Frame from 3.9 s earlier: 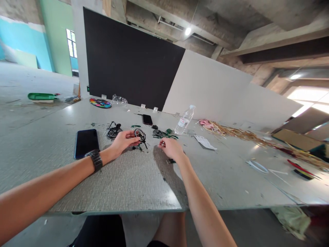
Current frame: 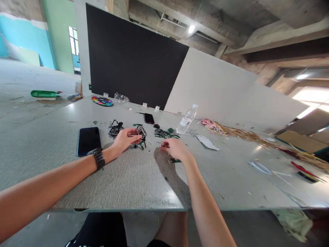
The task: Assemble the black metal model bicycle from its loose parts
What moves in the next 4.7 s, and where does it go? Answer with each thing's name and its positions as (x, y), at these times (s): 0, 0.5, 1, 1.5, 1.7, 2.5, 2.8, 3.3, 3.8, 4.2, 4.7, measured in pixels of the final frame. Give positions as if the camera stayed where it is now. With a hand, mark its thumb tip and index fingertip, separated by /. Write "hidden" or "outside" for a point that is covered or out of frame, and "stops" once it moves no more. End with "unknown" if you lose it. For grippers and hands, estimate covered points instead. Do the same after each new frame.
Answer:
black model bicycle wheel and frame assembly: (141, 134) (145, 137) (146, 140) stops
left hand: (143, 136)/(141, 133) (146, 141)/(145, 137) (147, 144)/(147, 139) stops
right hand: (161, 149)/(162, 150) (151, 139)/(153, 140) (148, 138)/(149, 139) stops

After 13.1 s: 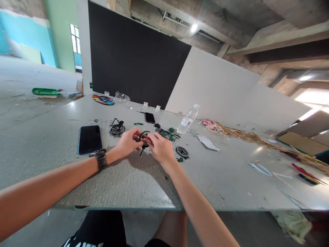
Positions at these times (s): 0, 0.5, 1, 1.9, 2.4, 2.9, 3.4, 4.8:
right hand: (145, 139)/(148, 139) (147, 139)/(147, 139) (148, 139)/(147, 139) (148, 138)/(149, 140) (149, 136)/(149, 139) (152, 135)/(152, 137) (149, 138)/(150, 140) (148, 141)/(147, 137)

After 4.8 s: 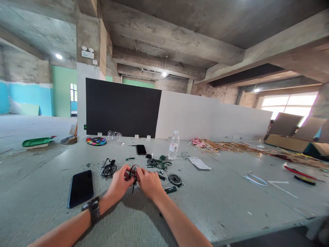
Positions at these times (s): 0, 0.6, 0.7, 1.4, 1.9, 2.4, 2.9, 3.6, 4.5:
left hand: (133, 176)/(131, 175) (134, 177)/(132, 175) (134, 176)/(132, 175) (135, 175)/(131, 173) (134, 169)/(130, 169) (136, 172)/(134, 169) (138, 178)/(135, 172) (134, 168)/(137, 168) (133, 167)/(137, 169)
right hand: (138, 175)/(137, 171) (137, 173)/(137, 172) (137, 173)/(137, 172) (139, 173)/(137, 171) (145, 164)/(143, 167) (141, 167)/(141, 168) (138, 169)/(139, 171) (134, 173)/(134, 175) (133, 173)/(134, 175)

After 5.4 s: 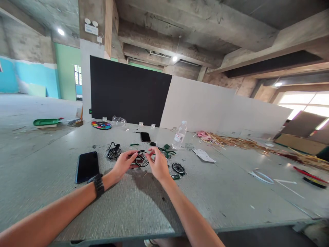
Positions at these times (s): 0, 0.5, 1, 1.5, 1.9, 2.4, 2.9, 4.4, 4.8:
left hand: (139, 153)/(140, 152) (143, 159)/(143, 154) (143, 160)/(144, 153) (144, 160)/(144, 154) (142, 157)/(143, 157) (143, 158)/(140, 160) (143, 159)/(141, 160) (141, 155)/(140, 155) (137, 152)/(138, 152)
right hand: (145, 154)/(146, 152) (142, 157)/(142, 158) (145, 155)/(145, 157) (146, 155)/(145, 156) (142, 158)/(142, 159) (145, 157)/(144, 158) (145, 157)/(144, 158) (148, 152)/(148, 152) (143, 158)/(143, 159)

